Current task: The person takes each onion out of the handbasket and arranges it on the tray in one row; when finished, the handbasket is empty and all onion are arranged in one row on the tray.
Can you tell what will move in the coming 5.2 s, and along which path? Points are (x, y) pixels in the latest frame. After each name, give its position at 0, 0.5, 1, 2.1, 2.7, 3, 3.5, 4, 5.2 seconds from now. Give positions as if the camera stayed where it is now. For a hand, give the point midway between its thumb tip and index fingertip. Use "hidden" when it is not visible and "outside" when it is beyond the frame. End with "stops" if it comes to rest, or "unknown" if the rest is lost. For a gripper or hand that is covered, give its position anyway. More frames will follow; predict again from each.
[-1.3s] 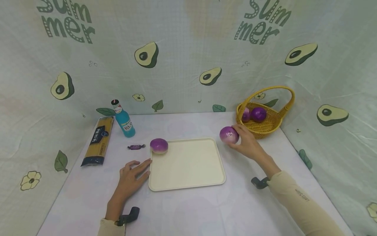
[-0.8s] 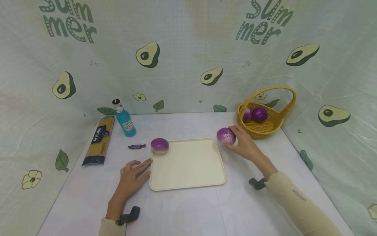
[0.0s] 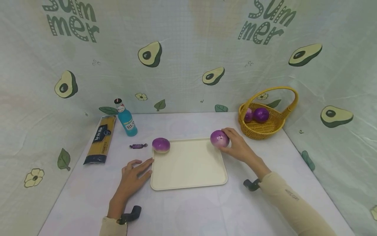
light purple onion: (220, 139) (214, 140) (210, 141) (201, 142) (197, 142) (194, 143) (190, 142) (186, 142) (179, 144)
right hand: (222, 140) (217, 140) (213, 142) (203, 143) (198, 143) (195, 143) (191, 143) (188, 143) (180, 145)

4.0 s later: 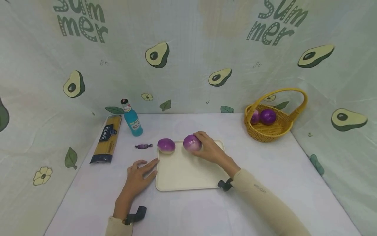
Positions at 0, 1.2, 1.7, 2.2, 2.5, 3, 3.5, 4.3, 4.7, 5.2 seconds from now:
light purple onion: (192, 144) (185, 145) stops
right hand: (193, 145) (186, 146) (185, 146) (184, 145) (183, 144) (184, 144) (196, 141) (222, 137) (231, 136) (242, 134)

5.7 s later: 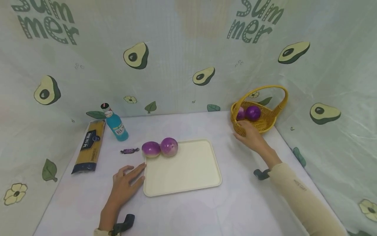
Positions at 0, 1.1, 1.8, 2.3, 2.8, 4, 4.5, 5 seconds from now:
right hand: (238, 129) (249, 122) (253, 119) (256, 118) (258, 116) (258, 112) unknown

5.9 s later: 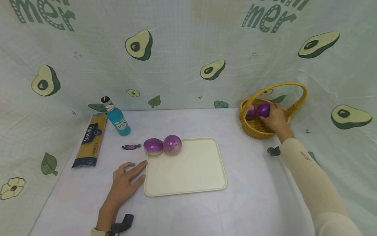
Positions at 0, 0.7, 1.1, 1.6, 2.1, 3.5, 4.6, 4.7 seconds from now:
dark purple onion: (264, 110) (265, 113) (266, 114) (266, 115) (266, 116) (266, 119) (263, 122) (263, 122)
right hand: (270, 110) (272, 112) (273, 114) (272, 114) (272, 116) (272, 119) (269, 123) (269, 123)

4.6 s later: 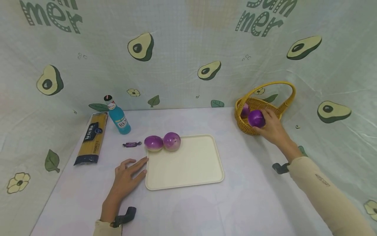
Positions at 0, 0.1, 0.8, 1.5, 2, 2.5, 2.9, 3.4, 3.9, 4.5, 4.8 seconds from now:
dark purple onion: (256, 119) (256, 119) (253, 120) (249, 122) (246, 124) (243, 125) (241, 127) (239, 129) (236, 131) (232, 131) (230, 132)
right hand: (261, 119) (261, 120) (258, 122) (254, 123) (251, 125) (248, 127) (246, 128) (243, 130) (240, 132) (236, 133) (234, 134)

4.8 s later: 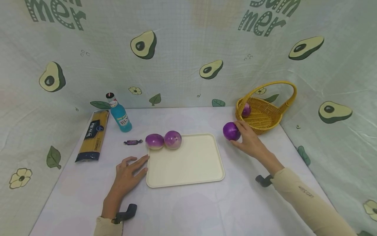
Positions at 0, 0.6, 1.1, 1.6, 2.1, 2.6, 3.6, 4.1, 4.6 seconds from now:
dark purple onion: (232, 131) (228, 132) (224, 134) (220, 135) (216, 136) (212, 137) (202, 138) (197, 139) (193, 139)
right hand: (235, 133) (231, 135) (227, 136) (223, 137) (219, 138) (215, 139) (204, 141) (199, 141) (195, 140)

